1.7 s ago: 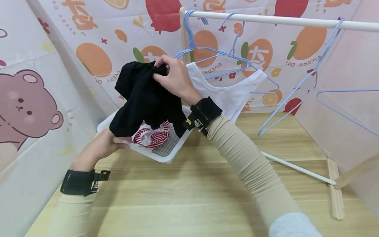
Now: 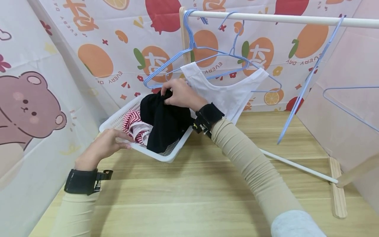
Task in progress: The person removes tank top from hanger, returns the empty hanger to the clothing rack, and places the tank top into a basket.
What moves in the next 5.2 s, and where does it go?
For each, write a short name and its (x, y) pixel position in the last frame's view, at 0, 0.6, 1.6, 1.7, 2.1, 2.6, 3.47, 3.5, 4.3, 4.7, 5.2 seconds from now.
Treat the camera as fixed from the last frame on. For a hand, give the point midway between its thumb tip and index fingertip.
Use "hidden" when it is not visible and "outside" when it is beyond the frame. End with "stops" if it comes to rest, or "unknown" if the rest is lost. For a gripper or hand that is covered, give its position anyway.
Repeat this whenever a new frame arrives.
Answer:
black garment: (164, 120) (162, 125) (162, 128) (162, 128) (162, 130) (162, 133) (161, 135) stops
right hand: (152, 99) (149, 106) (149, 111) (149, 112) (151, 115) (152, 120) (152, 126) (152, 127) (153, 133) stops

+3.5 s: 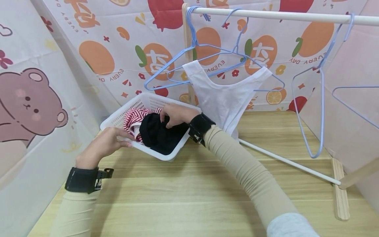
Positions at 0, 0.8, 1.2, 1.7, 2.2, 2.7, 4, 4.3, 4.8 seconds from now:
right hand: (153, 125) (154, 132) (154, 133) (154, 134) (154, 134) (152, 133) (154, 136) stops

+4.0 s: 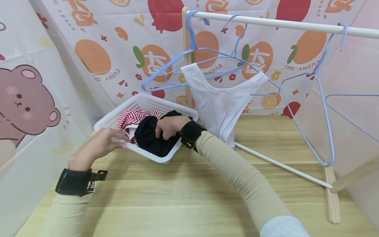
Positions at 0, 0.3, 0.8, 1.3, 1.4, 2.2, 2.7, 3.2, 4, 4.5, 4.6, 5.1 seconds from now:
right hand: (151, 138) (150, 139) (152, 139) (152, 140) (152, 139) (154, 121) (156, 105) (172, 90) (209, 76) (226, 61) (227, 59) (231, 61)

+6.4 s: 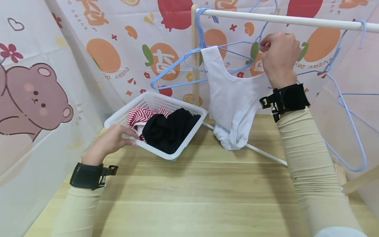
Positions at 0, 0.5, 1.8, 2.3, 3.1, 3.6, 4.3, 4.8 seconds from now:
white tank top: (235, 101) (230, 116) (226, 132) (224, 132) stops
blue wire hanger: (249, 62) (239, 84) (239, 124) (236, 126) (235, 127) stops
right hand: (253, 40) (238, 67) (239, 110) (236, 116) (235, 116) (235, 117) stops

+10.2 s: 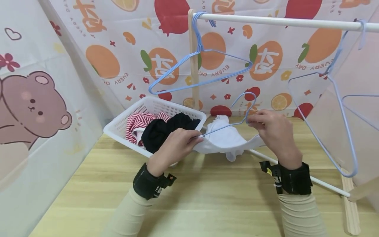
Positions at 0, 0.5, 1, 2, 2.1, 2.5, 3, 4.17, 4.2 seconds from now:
white tank top: (226, 138) (226, 139) (226, 139) (228, 138) (227, 138) (226, 139) (226, 141) (228, 155) (228, 155)
blue wire hanger: (239, 134) (242, 132) (247, 130) (256, 126) (254, 126) (247, 128) (246, 126) (243, 121) (245, 121)
left hand: (193, 140) (190, 139) (187, 137) (177, 134) (177, 135) (187, 143) (191, 146) (193, 153) (191, 153)
right hand: (240, 122) (243, 121) (247, 118) (259, 114) (257, 114) (249, 117) (249, 116) (251, 111) (252, 111)

